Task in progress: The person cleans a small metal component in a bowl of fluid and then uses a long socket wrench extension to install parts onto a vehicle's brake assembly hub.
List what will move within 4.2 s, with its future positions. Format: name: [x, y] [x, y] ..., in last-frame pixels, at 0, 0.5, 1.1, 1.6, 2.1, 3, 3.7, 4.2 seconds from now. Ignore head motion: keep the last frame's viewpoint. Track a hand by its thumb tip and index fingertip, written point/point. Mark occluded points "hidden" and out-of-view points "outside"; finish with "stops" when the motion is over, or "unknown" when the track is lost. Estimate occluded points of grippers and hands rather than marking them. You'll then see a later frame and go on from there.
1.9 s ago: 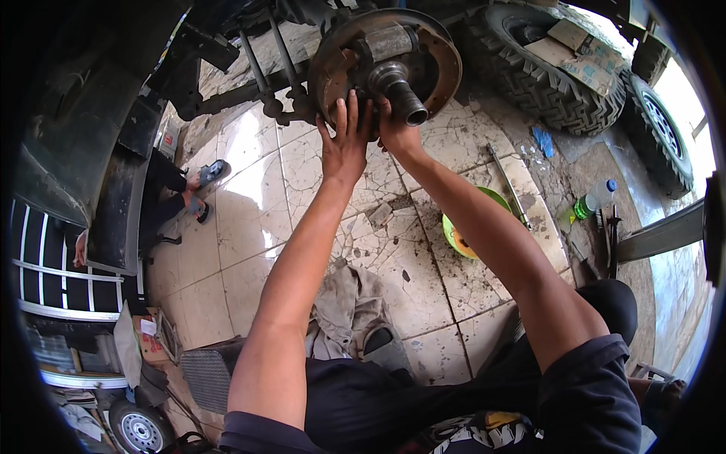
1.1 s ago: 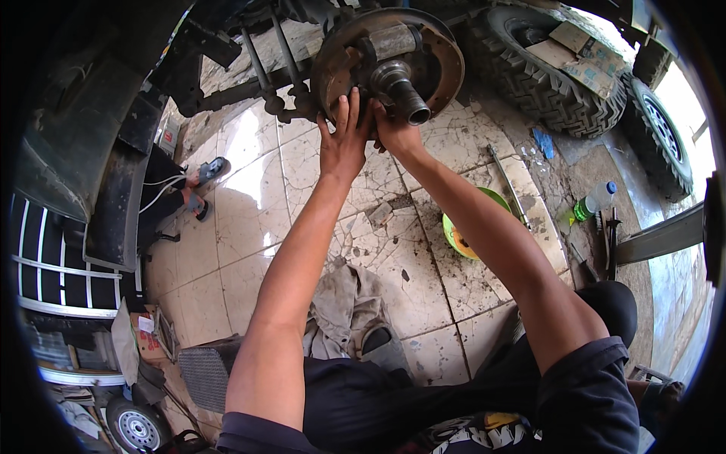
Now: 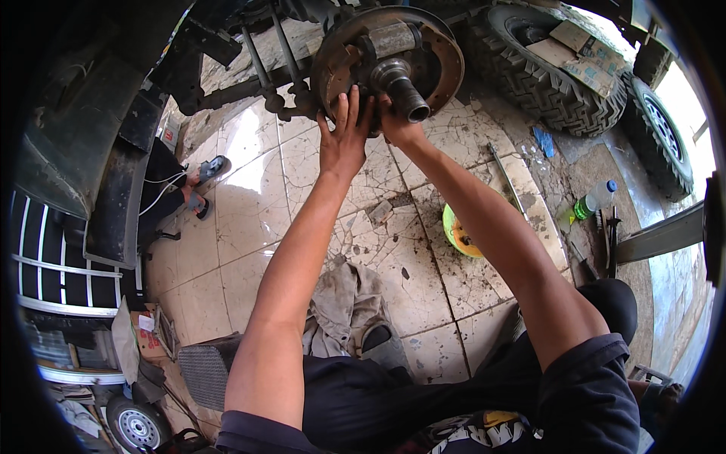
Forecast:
round rusty brake backing plate assembly: [388, 68] [395, 67] [376, 71] [370, 74] [376, 74] stops
left hand: [354, 137]/[372, 99] [360, 135]/[380, 97] [350, 153]/[340, 126] [331, 79]/[305, 81] [337, 76]/[313, 83] [339, 72]/[313, 83] stops
right hand: [379, 95]/[377, 98] [389, 89]/[387, 88] [368, 100]/[368, 105] [446, 78]/[442, 78] [448, 68]/[434, 67] [368, 109]/[377, 100] stops

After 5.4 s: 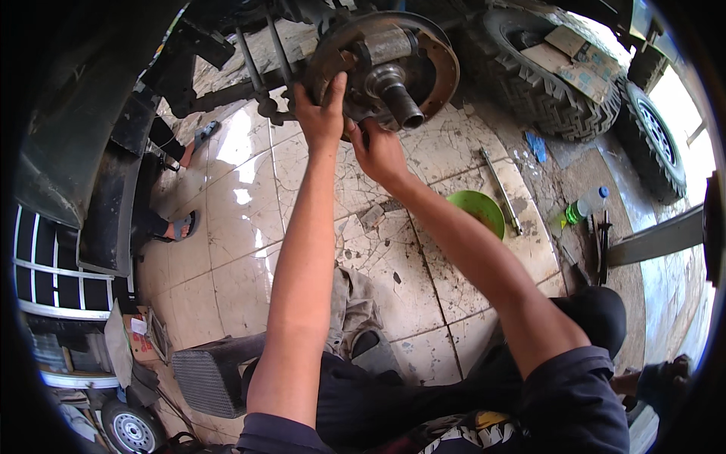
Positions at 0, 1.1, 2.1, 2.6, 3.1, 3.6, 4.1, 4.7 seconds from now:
small flat metal locking tab: hidden hidden hidden [449, 216] [440, 195] [435, 191] [436, 172] [437, 190]
left hand: [343, 75]/[318, 71] [422, 286]/[421, 268] [427, 300]/[426, 283] [425, 229]/[421, 224] [417, 196]/[426, 197] [427, 200]/[430, 207] [415, 190]/[422, 200] [424, 180]/[429, 187]
right hand: [354, 125]/[363, 123] [473, 244]/[467, 234] [459, 249]/[457, 243] [454, 227]/[453, 221] [438, 209]/[437, 208] [436, 206]/[436, 193] [446, 179]/[435, 174] [446, 205]/[439, 198]

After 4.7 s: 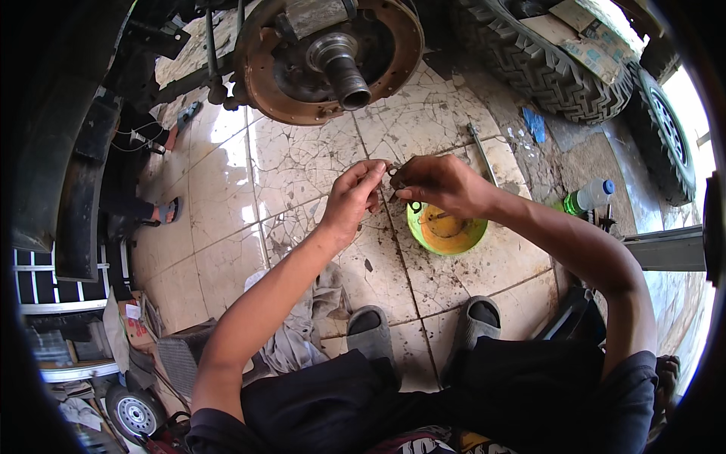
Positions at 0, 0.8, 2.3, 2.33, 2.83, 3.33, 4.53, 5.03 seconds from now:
small flat metal locking tab: [396, 177] [407, 165] [409, 105] [407, 100] [375, 57] hidden hidden hidden
small dark metal bolt: [375, 195] [362, 189] hidden hidden hidden hidden hidden hidden
left hand: [381, 165]/[390, 173] [388, 187]/[393, 171] [357, 76]/[351, 77] [356, 74]/[350, 76] [360, 78]/[351, 70] [359, 77]/[352, 72] [354, 77]/[355, 74] [359, 72]/[353, 68]
right hand: [404, 196]/[400, 186] [415, 151]/[413, 168] [412, 108]/[415, 107] [409, 105]/[413, 104] [378, 63]/[390, 58] [371, 56]/[383, 52] [368, 38]/[384, 60] [365, 46]/[385, 64]

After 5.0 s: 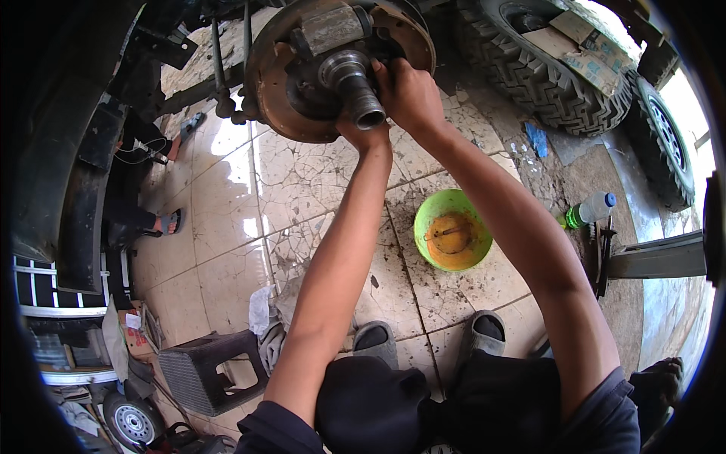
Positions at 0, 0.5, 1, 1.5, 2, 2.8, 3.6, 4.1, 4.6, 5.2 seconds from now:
left hand: [367, 89]/[361, 85] [369, 89]/[364, 84] [372, 91]/[366, 84] [373, 92]/[368, 90] [371, 84]/[365, 88] [367, 92]/[364, 86] [367, 100]/[364, 87] [370, 103]/[374, 103] [365, 116]/[397, 125] [388, 126]/[393, 85]
right hand: [376, 64]/[394, 82] [376, 65]/[398, 85] [377, 66]/[397, 85] [377, 66]/[397, 75] [376, 69]/[396, 72] [376, 65]/[395, 77] [381, 74]/[397, 72] [386, 94]/[400, 100] [394, 156]/[392, 141] [418, 125]/[426, 120]

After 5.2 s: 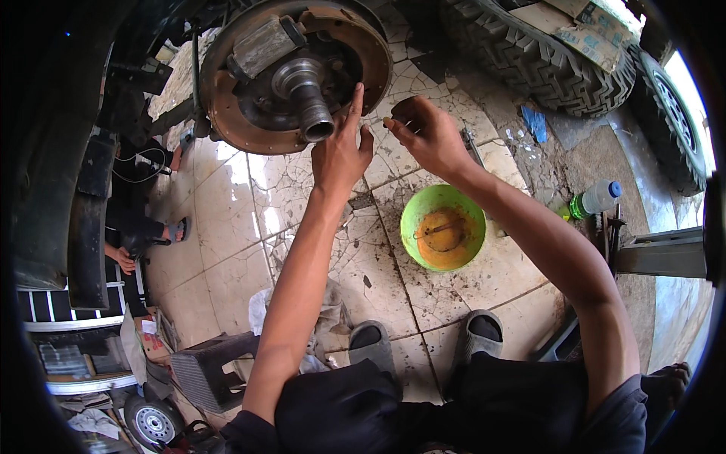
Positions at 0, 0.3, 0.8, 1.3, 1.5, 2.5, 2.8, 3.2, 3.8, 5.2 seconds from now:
small dark metal bolt: [389, 123] [383, 122] [346, 105] [337, 103] [337, 104] hidden hidden hidden hidden hidden
left hand: [361, 127]/[359, 84] [347, 131]/[345, 88] [344, 138]/[327, 93] [345, 141]/[320, 95] [344, 142]/[320, 95] [329, 145]/[324, 130] [288, 167]/[291, 155] [219, 118]/[185, 104] [240, 48]/[225, 36] [238, 48]/[220, 38]
right hand: [388, 124]/[399, 116] [384, 124]/[394, 118] [353, 110]/[358, 101] [342, 99]/[346, 96] [341, 100]/[345, 95] [333, 102]/[337, 92] [329, 95]/[340, 93] [334, 94]/[349, 88] [334, 100]/[350, 92] [330, 98]/[349, 99]

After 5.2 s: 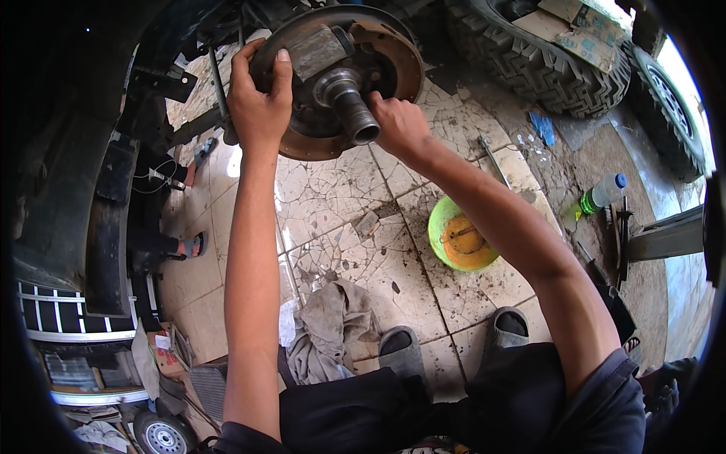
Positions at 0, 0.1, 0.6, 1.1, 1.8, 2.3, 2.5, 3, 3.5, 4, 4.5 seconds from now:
left hand: [287, 53]/[265, 43] [286, 53]/[265, 43] [284, 55]/[264, 44] [316, 57]/[274, 37] [319, 59]/[268, 40] [292, 101]/[254, 97] [288, 97]/[257, 97] [278, 100]/[258, 98] stops
right hand: [363, 108]/[379, 109] [362, 106]/[378, 112] [364, 113]/[381, 113] [364, 108]/[381, 106] [358, 109]/[378, 109] [446, 78]/[421, 91] [434, 57]/[397, 64] [430, 61]/[427, 61] [373, 113]/[383, 107] [372, 118]/[379, 111] [359, 105]/[367, 133]

